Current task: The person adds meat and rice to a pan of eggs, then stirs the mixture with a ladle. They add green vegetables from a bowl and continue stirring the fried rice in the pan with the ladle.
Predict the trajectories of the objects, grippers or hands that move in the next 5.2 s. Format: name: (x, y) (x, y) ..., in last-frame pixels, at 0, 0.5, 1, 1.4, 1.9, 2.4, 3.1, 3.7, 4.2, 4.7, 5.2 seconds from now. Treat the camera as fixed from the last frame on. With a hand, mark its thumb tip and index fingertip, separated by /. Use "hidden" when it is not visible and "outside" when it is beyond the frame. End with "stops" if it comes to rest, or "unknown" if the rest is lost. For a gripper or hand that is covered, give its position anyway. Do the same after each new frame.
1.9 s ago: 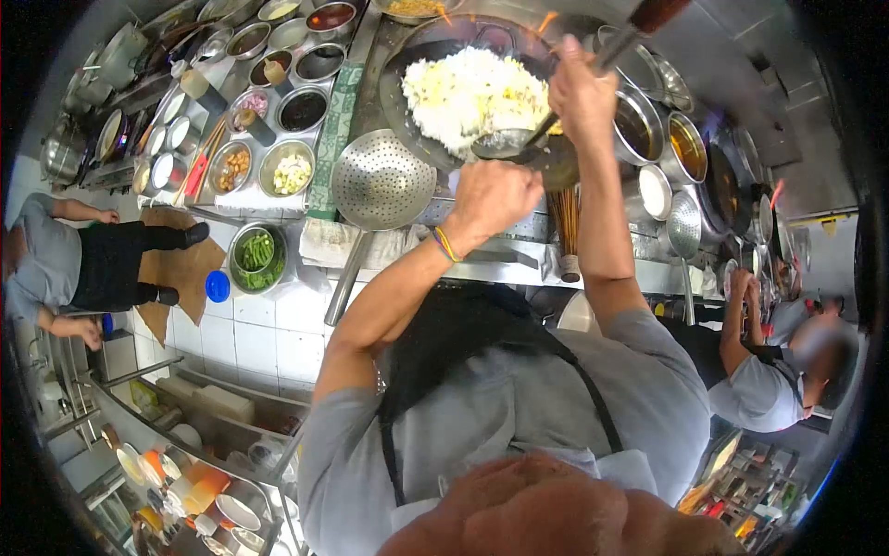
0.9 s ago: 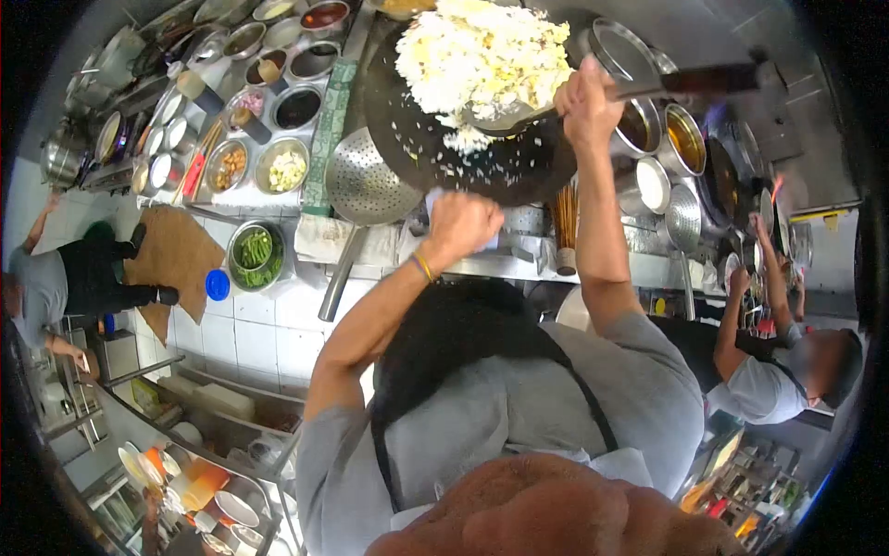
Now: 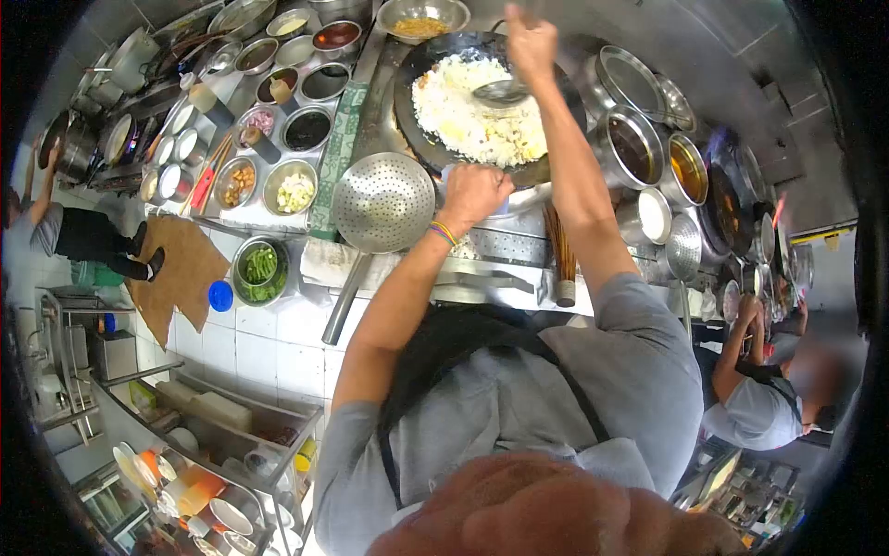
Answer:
black wok: (482, 110) (488, 108) (481, 127) (475, 150) (480, 133) (488, 116) (490, 112) (479, 110) (480, 114) (480, 128) (475, 136)
metal ladle with wooden handle: (500, 93) (527, 104) (497, 177) (494, 169) (512, 160) (498, 112) (479, 99) (516, 122) (482, 138) (484, 133) (487, 155)
left hand: (509, 181)/(495, 189) (510, 176)/(496, 185) (523, 207)/(507, 212) (495, 262)/(481, 268) (486, 227)/(477, 241) (505, 179)/(495, 185) (503, 178)/(493, 186) (504, 177)/(492, 186) (514, 181)/(490, 188) (494, 229)/(481, 238) (485, 249)/(470, 257)
right hand: (507, 11)/(514, 40) (603, 46)/(597, 66) (558, 60)/(565, 99) (589, 107)/(581, 143) (593, 103)/(589, 138) (539, 35)/(541, 61) (485, 16)/(488, 52) (546, 47)/(544, 77) (570, 85)/(564, 112) (566, 93)/(557, 127) (567, 87)/(566, 119)

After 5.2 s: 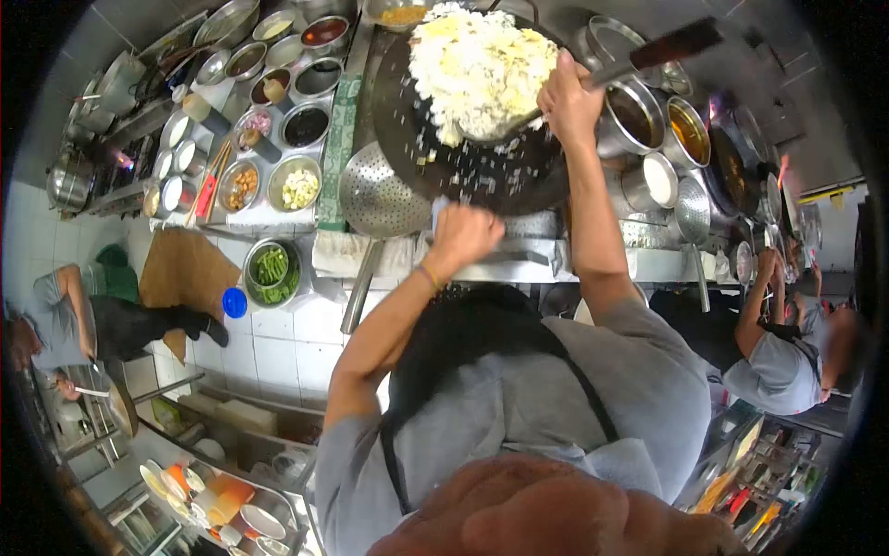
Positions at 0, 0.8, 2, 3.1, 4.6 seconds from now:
black wok: (475, 111) (487, 80) (455, 122) (463, 108) (454, 120)
metal ladle with wooden handle: (489, 126) (471, 45) (476, 151) (491, 137) (467, 152)
left hand: (497, 222)/(482, 232) (512, 150)/(497, 159) (513, 173)/(491, 179) (489, 167)/(475, 177) (504, 172)/(490, 177)
right hand: (561, 53)/(563, 84) outside/(496, 10) (518, 16)/(527, 54) (550, 27)/(552, 68) (516, 18)/(523, 53)

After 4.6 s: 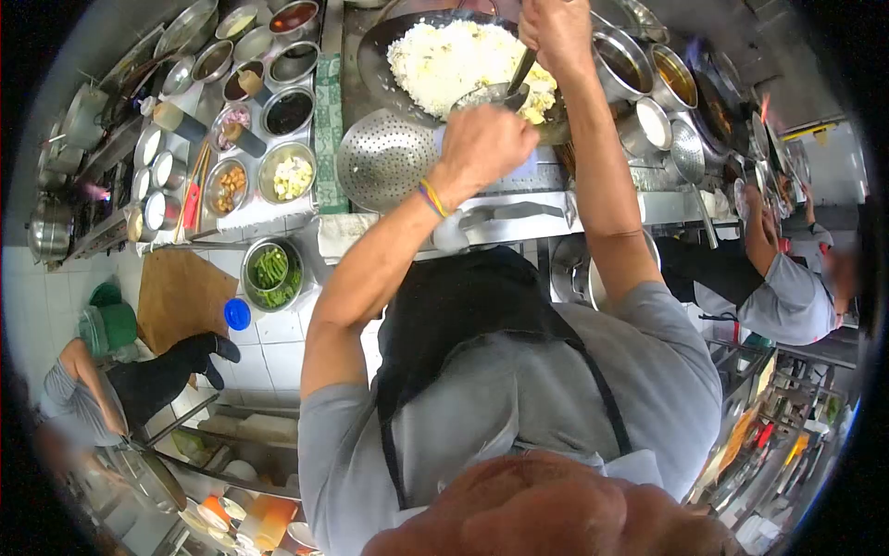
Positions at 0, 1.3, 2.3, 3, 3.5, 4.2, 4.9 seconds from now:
black wok: (465, 72) (474, 45) (480, 43) (480, 55) (465, 54) (470, 41) (474, 42)
metal ladle with wooden handle: (490, 100) (478, 34) (517, 36) (468, 79) (492, 95) (483, 8) (510, 46)
left hand: (526, 119)/(509, 127) (504, 105)/(494, 113) (509, 102)/(494, 112) (503, 140)/(488, 149) (519, 107)/(503, 117) (508, 101)/(497, 111) (512, 104)/(501, 113)
right hand: outside outside outside (521, 6)/(526, 38) outside/(537, 16) outside outside/(576, 5)

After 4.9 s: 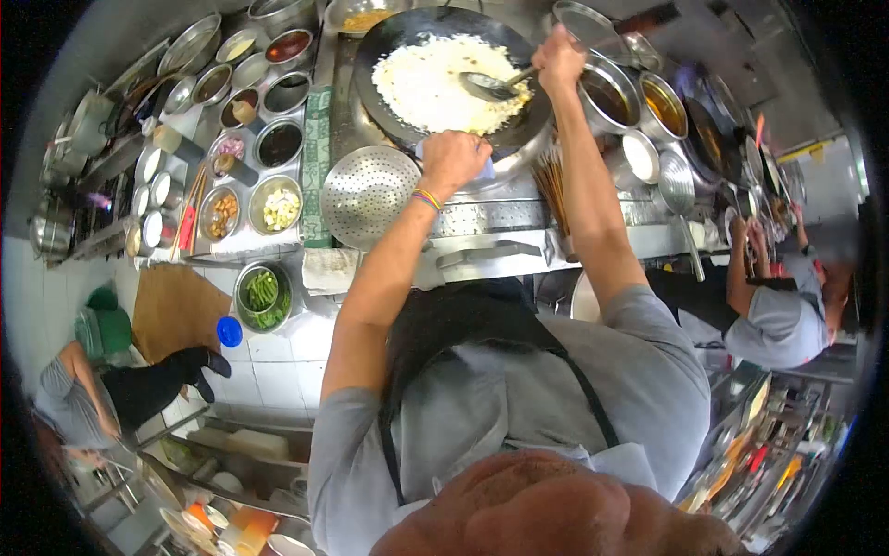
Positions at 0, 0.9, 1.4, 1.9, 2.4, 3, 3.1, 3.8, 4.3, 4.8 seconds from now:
black wok: (450, 83) (437, 125) (444, 101) (458, 80) (458, 81) (445, 106) (441, 105) (436, 126) (511, 147) (523, 159)
metal ladle with wooden handle: (488, 86) (476, 140) (481, 130) (458, 71) (515, 62) (486, 151) (485, 127) (509, 100) (513, 88) (513, 88)
left hand: (486, 146)/(476, 155) (476, 212)/(462, 219) (472, 185)/(462, 195) (478, 150)/(468, 156) (478, 145)/(467, 153) (501, 163)/(485, 171) (498, 142)/(481, 152) (459, 213)/(449, 224) (465, 209)/(443, 212) (473, 186)/(446, 175)
right hand: (557, 25)/(555, 40) (512, 52)/(512, 90) (528, 25)/(521, 54) outside/(476, 10) outside/(553, 19) (516, 30)/(515, 58) (512, 32)/(512, 62) (555, 165)/(563, 167) (583, 334)/(580, 335) (609, 516)/(607, 512)

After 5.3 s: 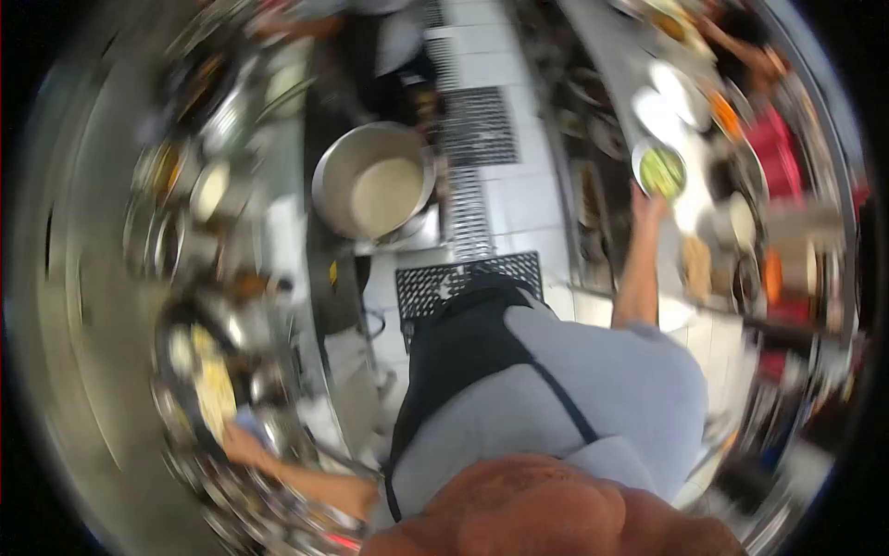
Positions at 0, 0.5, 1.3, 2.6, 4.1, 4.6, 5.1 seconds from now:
black wok: (204, 382) (198, 427) (192, 406) (190, 401) (201, 409) hidden hidden
metal ladle with wooden handle: (182, 350) (182, 350) (182, 350) (182, 350) (190, 400) (191, 342) hidden
small steel bowl for shredded greens: (660, 170) (236, 244) (167, 344) hidden hidden hidden hidden
left hand: (226, 419)/(231, 426) (232, 427)/(244, 431) (236, 425)/(234, 421) (215, 410)/(220, 413) (212, 396)/(226, 401) (198, 416)/(212, 416) (212, 414)/(225, 415)
right hand: (653, 183)/(656, 175) (283, 232)/(273, 209) (194, 302)/(168, 291) outside (193, 323)/(178, 341) (182, 326)/(176, 337) (210, 309)/(197, 322)

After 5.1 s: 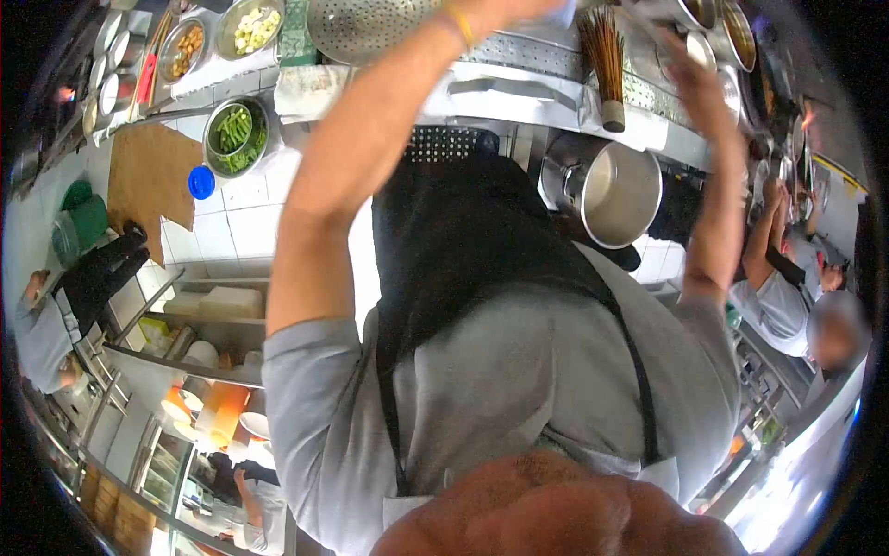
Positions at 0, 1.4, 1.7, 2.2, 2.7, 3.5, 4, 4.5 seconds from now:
left hand: outside outside/(524, 1) outside outside outside (524, 24)/(504, 35) outside outside
right hand: (672, 69)/(666, 34) (658, 66)/(654, 34) (716, 104)/(708, 63) (709, 93)/(699, 55) (705, 90)/(698, 52) (638, 76)/(641, 43) outside unknown

